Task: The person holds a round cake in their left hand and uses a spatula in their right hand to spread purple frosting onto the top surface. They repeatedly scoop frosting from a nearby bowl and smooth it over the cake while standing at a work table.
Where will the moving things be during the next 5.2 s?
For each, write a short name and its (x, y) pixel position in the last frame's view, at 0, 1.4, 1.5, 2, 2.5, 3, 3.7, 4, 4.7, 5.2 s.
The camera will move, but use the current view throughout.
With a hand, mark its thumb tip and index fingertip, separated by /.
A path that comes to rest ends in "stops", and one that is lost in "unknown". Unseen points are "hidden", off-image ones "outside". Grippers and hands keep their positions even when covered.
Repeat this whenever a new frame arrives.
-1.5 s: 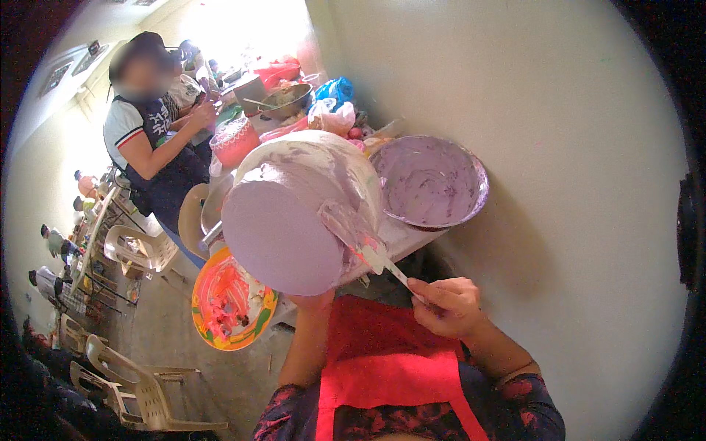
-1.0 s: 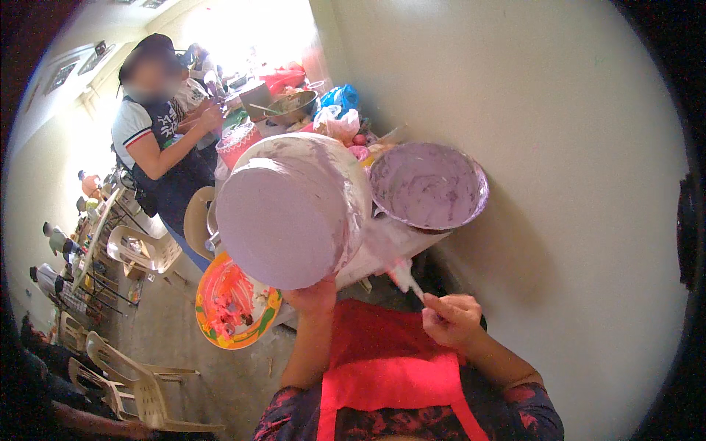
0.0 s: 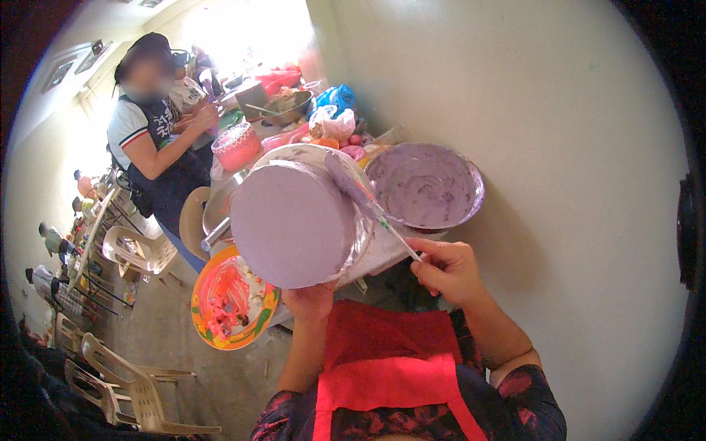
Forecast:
round purple frosted cake on white base: (298, 219) (294, 202) (291, 202) (287, 207) (299, 211) (296, 211) (298, 217) (290, 215) (285, 226) (290, 225)
white-handled spatula: (382, 218) (355, 237) (352, 238) (373, 226) (363, 243) (391, 263) (366, 244) (361, 262) (382, 234) (374, 239)
left hand: (283, 271)/(297, 243) (307, 256)/(309, 237) (305, 256)/(307, 236) (299, 261)/(306, 236) (320, 267)/(323, 242) (315, 266)/(320, 243) (319, 272)/(319, 244) (314, 272)/(313, 243) (301, 273)/(307, 247) (304, 275)/(309, 245)
right hand: (414, 268)/(404, 241) (373, 290)/(371, 261) (373, 296)/(370, 266) (403, 284)/(399, 257) (382, 296)/(379, 270) (412, 315)/(411, 294) (394, 308)/(389, 277) (390, 319)/(384, 291) (413, 292)/(403, 264) (409, 301)/(401, 267)

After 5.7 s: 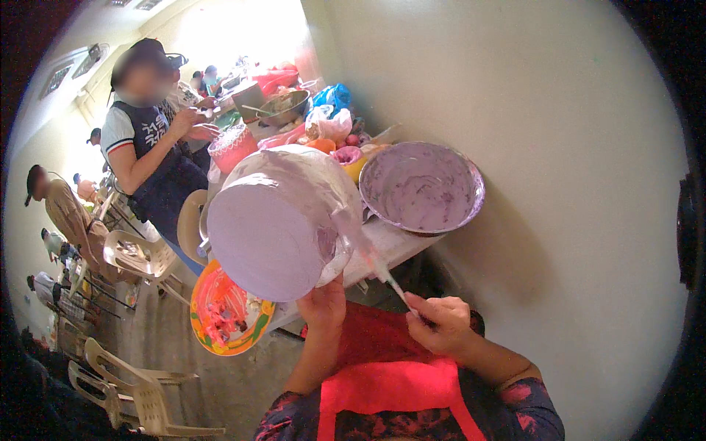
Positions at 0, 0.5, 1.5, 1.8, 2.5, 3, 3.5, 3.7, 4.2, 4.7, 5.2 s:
round purple frosted cake on white base: (278, 228) (283, 231) (279, 225) (276, 224) (290, 220) (290, 222) (318, 252) (321, 255) (324, 252) (320, 257) (323, 259)
white-handled spatula: (382, 269) (374, 255) (372, 272) (390, 262) (370, 261) (395, 248) (388, 245) (387, 246) (387, 243) (425, 216) (470, 182)
left hand: (302, 282)/(301, 250) (295, 282)/(300, 254) (303, 283)/(307, 254) (309, 280)/(302, 246) (322, 275)/(321, 248) (308, 278)/(303, 256) (325, 309)/(318, 289) (327, 312)/(324, 294) (284, 306)/(316, 300) (296, 301)/(316, 296) (312, 311)/(329, 304)
right hand: (410, 318)/(405, 293) (418, 306)/(407, 281) (410, 310)/(402, 291) (418, 310)/(413, 287) (388, 315)/(385, 288) (412, 297)/(407, 274) (410, 288)/(400, 264) (411, 287)/(401, 265) (411, 277)/(403, 257) (453, 265)/(448, 239) (495, 192)/(490, 188)

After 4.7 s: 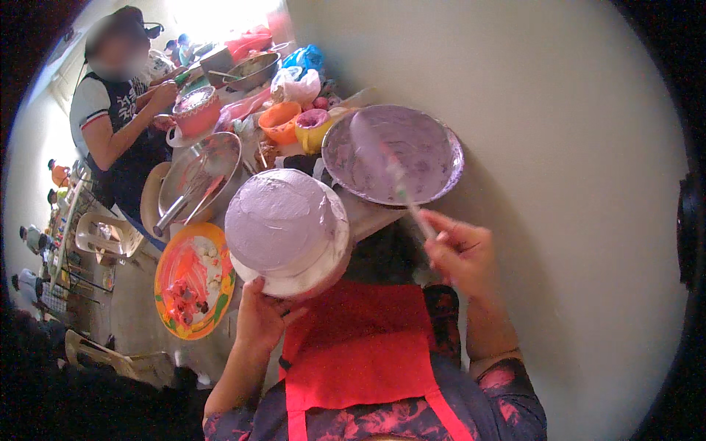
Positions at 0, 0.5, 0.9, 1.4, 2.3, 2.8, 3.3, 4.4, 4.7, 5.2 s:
round purple frosted cake on white base: (284, 228) (286, 231) (283, 229) (286, 233) (254, 235) (246, 236) (237, 232) (246, 238) stops
white-handled spatula: (399, 187) (453, 153) (437, 161) (416, 167) (420, 157) (370, 225) (349, 262) (350, 256) (369, 244) (347, 242)
left hand: (257, 278)/(280, 271) (274, 289)/(294, 280) (254, 284)/(275, 274) (265, 291)/(275, 272) (246, 291)/(264, 262) (238, 292)/(251, 262) (239, 288)/(251, 251) stops
right hand: (429, 245)/(424, 215) (481, 167)/(475, 162) (461, 169)/(454, 170) (437, 171)/(430, 169) (475, 193)/(450, 175) (425, 263)/(407, 241) (414, 302)/(397, 282) (424, 284)/(404, 271) (431, 272)/(415, 255) (423, 271)/(404, 252)

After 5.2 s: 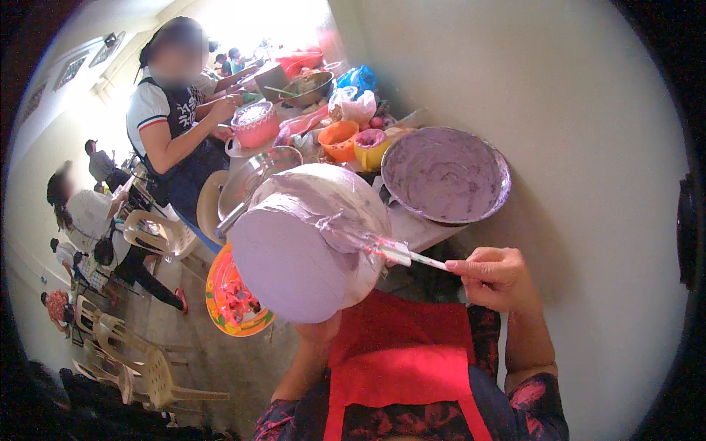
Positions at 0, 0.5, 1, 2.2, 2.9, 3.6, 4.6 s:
round purple frosted cake on white base: (302, 248) (303, 254) (303, 255) (300, 236) (293, 242) (297, 233) (297, 217)
white-handled spatula: (400, 254) (412, 242) (429, 254) (387, 268) (403, 242) (393, 246) (393, 237)
left hand: (289, 293)/(306, 264) (287, 299)/(307, 268) (289, 294)/(307, 265) (292, 289)/(313, 256) (286, 294)/(301, 259) (296, 287)/(310, 252) (321, 275)/(325, 240)
right hand: (467, 284)/(451, 265) (479, 272)/(464, 252) (490, 269)/(475, 255) (432, 299)/(423, 284) (450, 285)/(441, 264) (423, 291)/(416, 268) (413, 288)/(412, 262)

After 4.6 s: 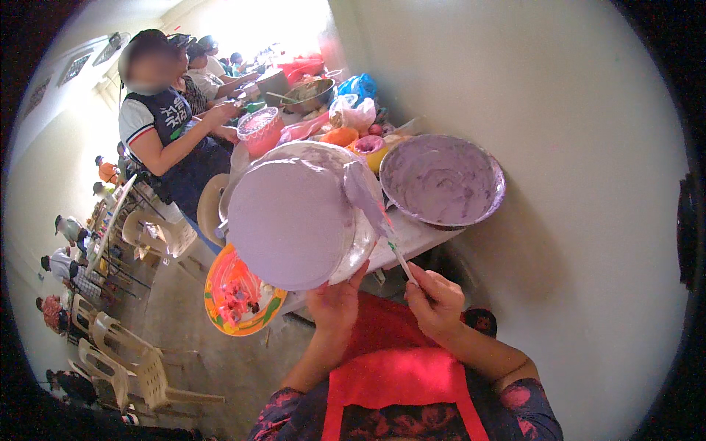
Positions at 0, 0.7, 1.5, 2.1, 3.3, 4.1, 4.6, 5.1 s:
white-handled spatula: (390, 239) (372, 262) (386, 236) (403, 241) (401, 229) (396, 230) (386, 245) (369, 272)
left hand: (320, 275)/(325, 242) (324, 267)/(325, 244) (304, 275)/(316, 245) (305, 273)/(316, 246) (297, 278)/(304, 248) (295, 275)/(304, 246) (305, 274)/(316, 246) (321, 272)/(328, 247)
right hand: (409, 290)/(409, 263) (392, 312)/(388, 288) (427, 282)/(418, 258) (433, 294)/(428, 273) (435, 288)/(429, 261) (436, 282)/(428, 258) (422, 297)/(414, 272) (389, 322)/(386, 298)

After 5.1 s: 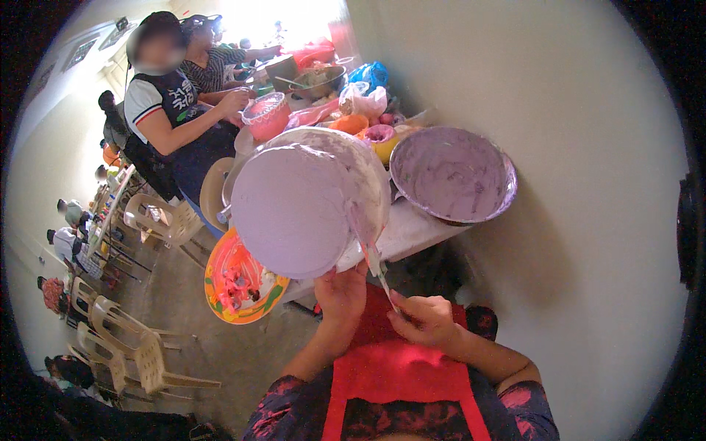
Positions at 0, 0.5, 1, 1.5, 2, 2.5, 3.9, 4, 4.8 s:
round purple frosted cake on white base: (302, 205) (313, 223) (331, 235) (336, 229) (333, 230) stops
white-handled spatula: (375, 265) (420, 275) (422, 252) (414, 257) (410, 245) (411, 240) (402, 254) (399, 253) (396, 256)
left hand: (325, 262)/(333, 237) (324, 279)/(331, 254) (332, 292)/(339, 276) (326, 285)/(337, 275) (301, 277)/(314, 272) (306, 282)/(315, 273) (306, 284)/(329, 281) (310, 283)/(331, 280) (313, 284)/(328, 274)
right hand: (392, 317)/(391, 293) (431, 317)/(431, 298) (433, 306)/(431, 283) (425, 308)/(423, 285) (433, 295)/(427, 272) (442, 283)/(430, 262) (420, 296)/(411, 272) (417, 299)/(408, 274) (411, 307)/(403, 279)

